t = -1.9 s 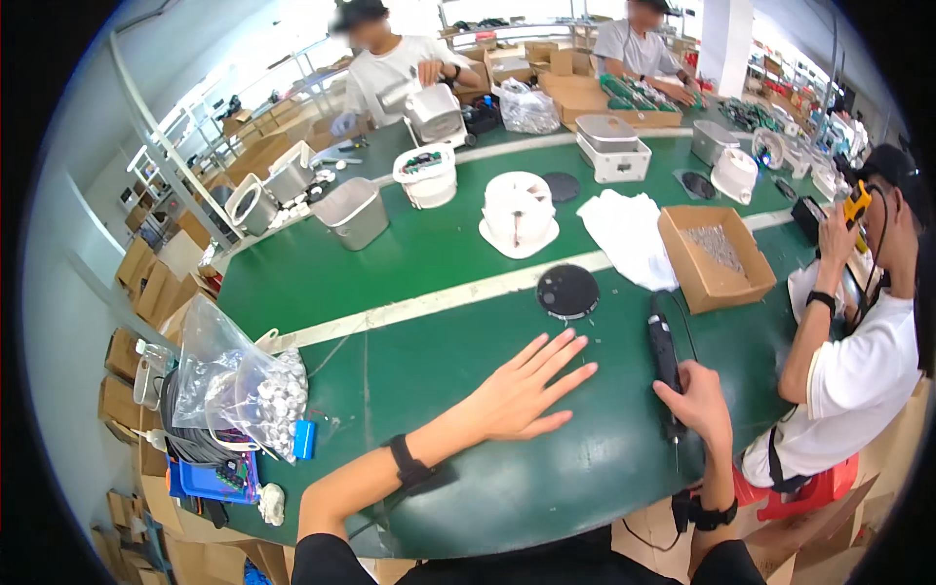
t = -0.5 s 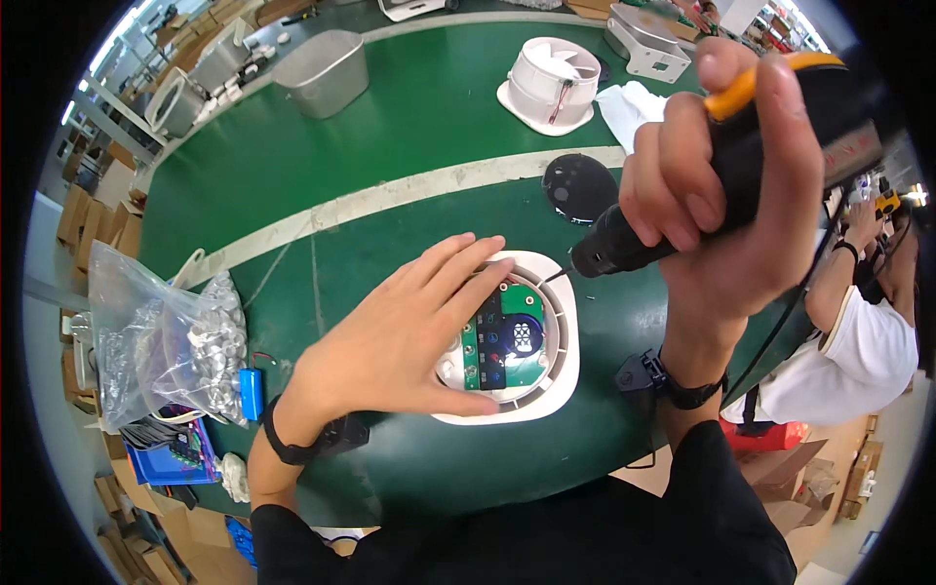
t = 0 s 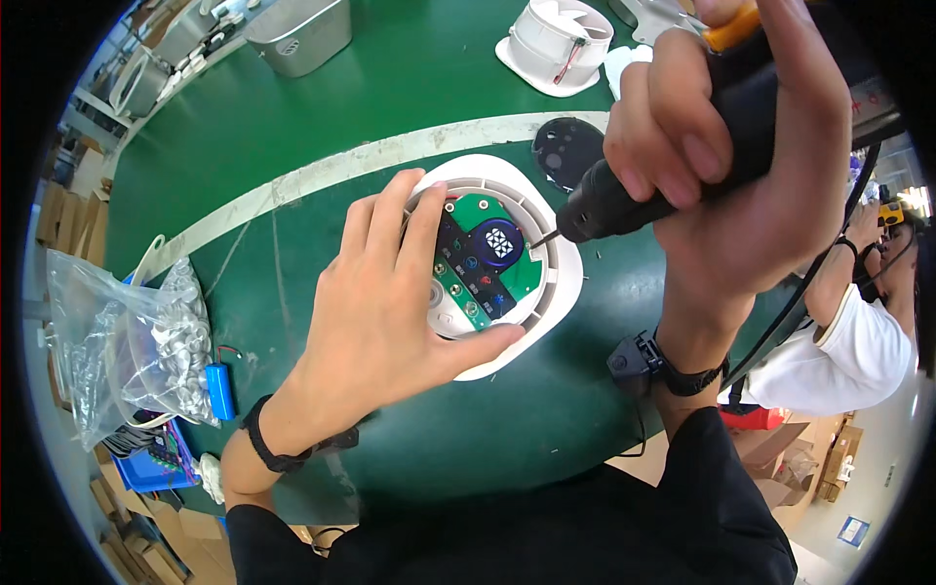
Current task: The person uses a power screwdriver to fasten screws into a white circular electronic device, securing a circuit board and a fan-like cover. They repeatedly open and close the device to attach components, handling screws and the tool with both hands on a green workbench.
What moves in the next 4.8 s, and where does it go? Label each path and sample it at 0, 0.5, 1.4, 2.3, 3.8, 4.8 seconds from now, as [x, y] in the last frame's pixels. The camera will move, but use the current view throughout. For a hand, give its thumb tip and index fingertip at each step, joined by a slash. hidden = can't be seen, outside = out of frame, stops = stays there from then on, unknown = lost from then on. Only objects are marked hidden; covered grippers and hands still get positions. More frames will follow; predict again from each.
black electric screwdriver: [717, 139] [712, 129] [759, 127] [785, 144] [707, 115] [743, 161]
white round fan housing: [486, 266] [485, 267] [489, 270] [438, 227] [498, 215] [504, 212]
green circuit board with display: [484, 259] [480, 261] [498, 265] [467, 250] [481, 222] [538, 247]
left hand: [494, 327]/[449, 184] [497, 328]/[449, 186] [489, 295]/[493, 207] [397, 265]/[389, 138] [492, 298]/[505, 176] [504, 253]/[487, 177]

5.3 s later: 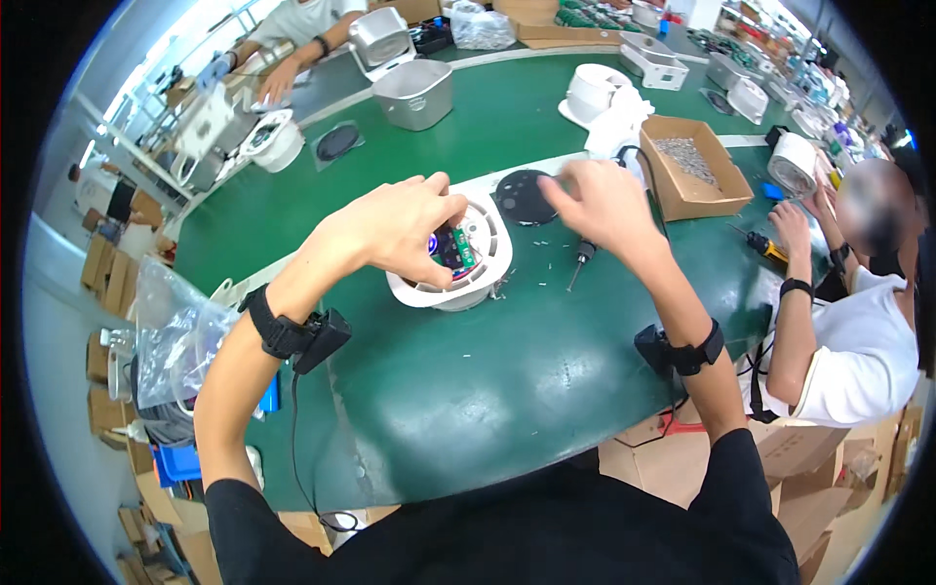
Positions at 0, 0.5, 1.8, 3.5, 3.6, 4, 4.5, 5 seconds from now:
black electric screwdriver: [600, 219] [603, 201] [631, 198] [670, 81] [654, 70] [534, 86] [531, 121] [521, 125]
white round fan housing: [450, 252] [454, 267] [408, 228] [439, 227] [430, 229] [445, 230] [466, 224] [463, 225]
green circuit board with display: [450, 249] [436, 193] hidden hidden hidden hidden hidden hidden
blue battery pack: hidden [445, 258] [279, 347] stops
left hand: [437, 278]/[442, 225] [415, 235]/[408, 242] [343, 218]/[367, 213] [431, 234]/[439, 171] [423, 237]/[430, 161] [445, 255]/[446, 171] [459, 253]/[478, 172] [459, 253]/[477, 174]
right hand: [542, 185]/[571, 188] [441, 181]/[431, 192] [631, 174]/[620, 179] [590, 56]/[568, 55] [566, 52]/[548, 52] [494, 75]/[495, 97] [513, 59]/[519, 96] [496, 69]/[503, 99]

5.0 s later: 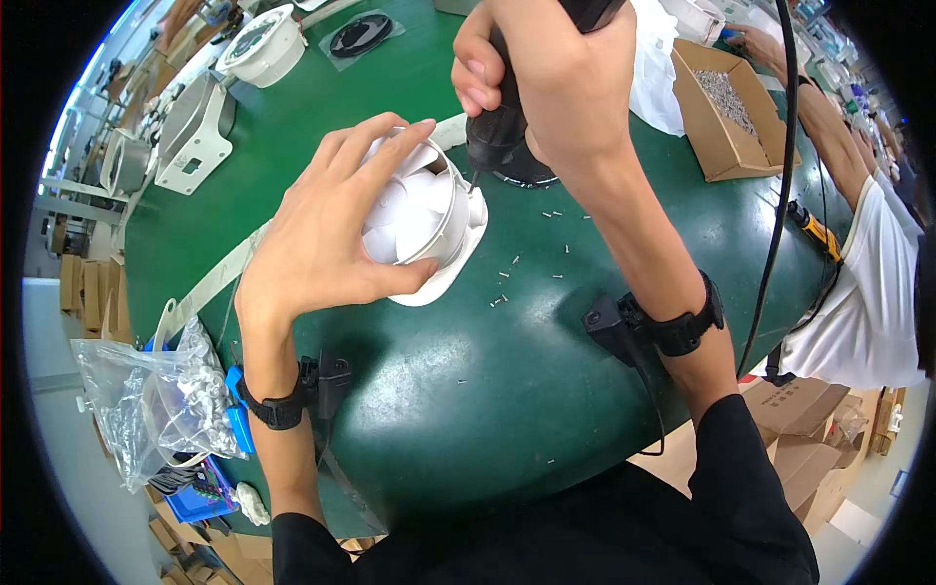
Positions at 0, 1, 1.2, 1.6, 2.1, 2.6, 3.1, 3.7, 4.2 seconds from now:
black electric screwdriver: [524, 66] [464, 48] [483, 70] [463, 80] [456, 87] [438, 74] [470, 71] [427, 121] [384, 136]
white round fan housing: [418, 216] [384, 212] [368, 226] [382, 234] [383, 240] [382, 240] [378, 236] [376, 241] [369, 244]
left hand: [418, 256]/[433, 129] [410, 246]/[373, 127] [387, 269]/[371, 128] [394, 265]/[397, 133] [386, 270]/[387, 137] [397, 268]/[395, 147] [395, 262]/[356, 140] [385, 248]/[350, 142] [401, 254]/[371, 146]
right hand: outside/[467, 0] outside/[407, 36] outside/[428, 15] outside outside/[385, 9] [301, 7]/[326, 50] outside/[400, 16] outside/[330, 45] [199, 81]/[229, 110]

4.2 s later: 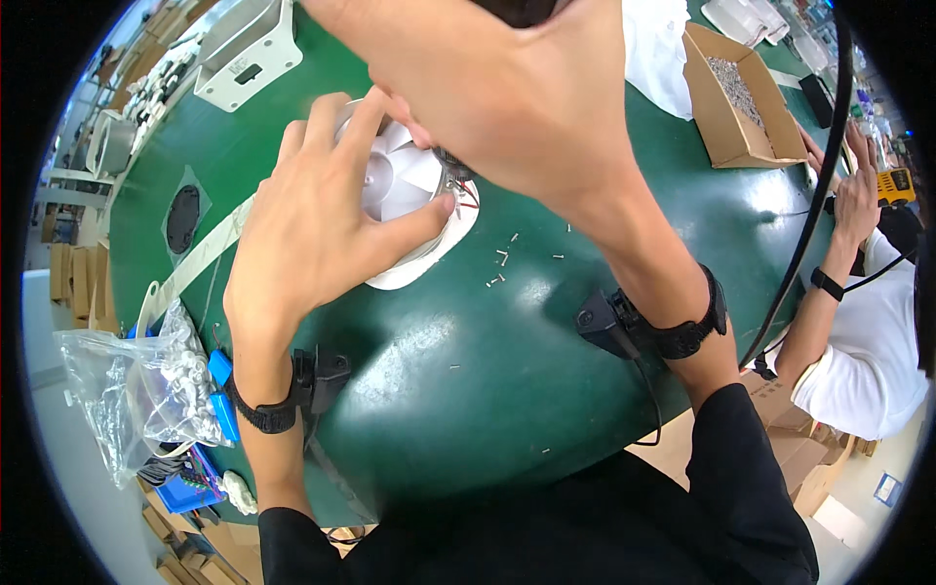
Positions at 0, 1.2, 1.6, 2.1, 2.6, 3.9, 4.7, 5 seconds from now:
black electric screwdriver: [497, 44] [507, 54] [501, 55] [554, 44] [526, 39] hidden [790, 5] outside
white round fan housing: [402, 193] [406, 189] [404, 190] [412, 187] [405, 189] outside stops
white round fan housing: hidden hidden hidden hidden hidden [235, 43] [292, 378] [344, 361]
green circuit board with display: hidden hidden hidden hidden hidden [230, 32] [282, 385] [326, 372]
left hand: [427, 212]/[401, 98] [400, 238]/[387, 95] [396, 235]/[381, 103] [409, 234]/[392, 108] [404, 233]/[383, 99] [249, 55]/[233, 49] [377, 411]/[342, 352] [405, 386]/[346, 210]

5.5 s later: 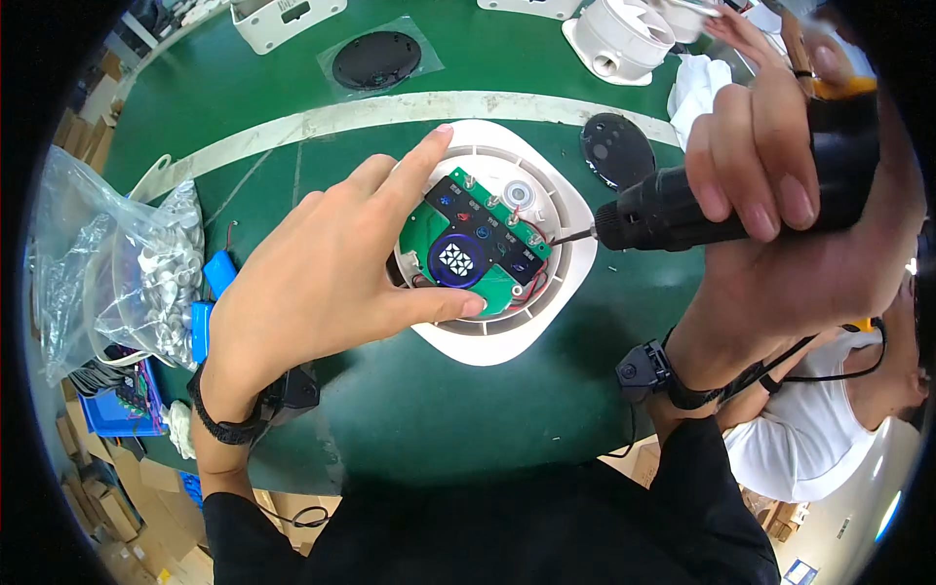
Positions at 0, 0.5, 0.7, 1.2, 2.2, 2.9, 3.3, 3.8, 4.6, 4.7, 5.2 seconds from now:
black electric screwdriver: [760, 183] [741, 184] [719, 194] [790, 221] [675, 237] [640, 275] [801, 302] [817, 295] [875, 377] [876, 377] [864, 362]
white round fan housing: [493, 241] [494, 243] [492, 242] [495, 242] [524, 203] [525, 205] [523, 192] [509, 200] [458, 255] stops
green circuit board with display: [472, 244] [475, 244] [474, 243] [483, 243] [533, 217] [533, 216] [527, 197] [513, 199] [481, 243] stops
left hand: [454, 310]/[443, 139] [455, 310]/[444, 137] [453, 308]/[441, 140] [486, 290]/[528, 182] [537, 275]/[517, 143] [539, 271]/[514, 142] [525, 246]/[517, 132] [473, 239]/[520, 180] [484, 266]/[474, 184] stops

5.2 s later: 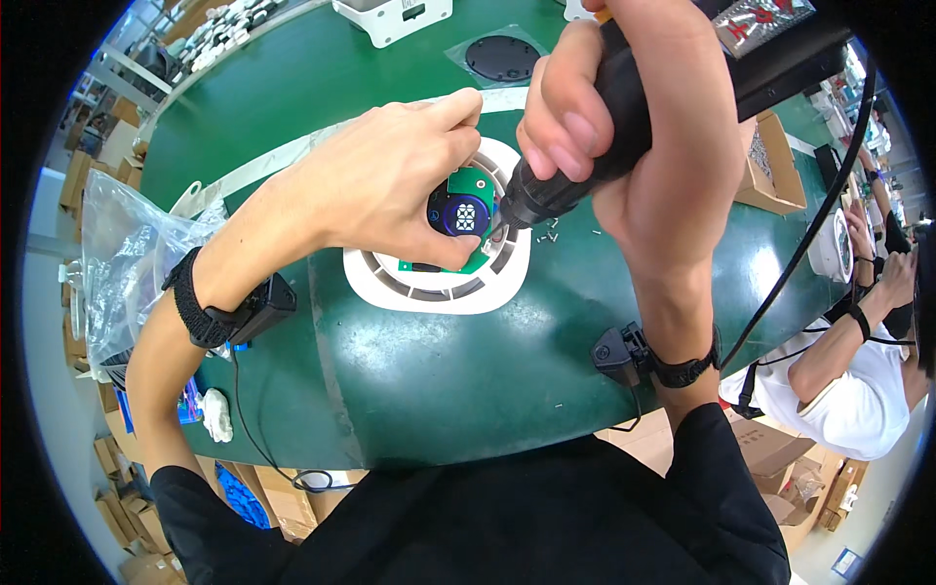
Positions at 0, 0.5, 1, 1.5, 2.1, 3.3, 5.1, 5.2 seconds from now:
black electric screwdriver: [651, 102] [673, 80] [768, 125] [659, 149] [659, 149] [796, 185] [597, 99] [599, 99]
white round fan housing: [437, 230] [437, 228] [449, 210] [449, 210] [449, 210] [440, 162] [473, 183] [473, 184]
green circuit board with display: [453, 215] [453, 213] [437, 203] [443, 193] [457, 186] hidden hidden hidden
blue battery pack with white pad: hidden hidden [479, 219] [490, 213] [515, 180] [260, 325] stops
left hand: [456, 230]/[439, 167] [459, 234]/[490, 174] [430, 242]/[450, 159] [460, 220]/[485, 143] [479, 221]/[491, 142] [474, 167]/[473, 110] [478, 203]/[495, 125] [479, 203]/[496, 126]
right hand: outside outside [724, 44]/[720, 83] [499, 210]/[520, 209] [617, 130]/[612, 188] [800, 157]/[779, 164] outside/[563, 18] outside/[561, 16]

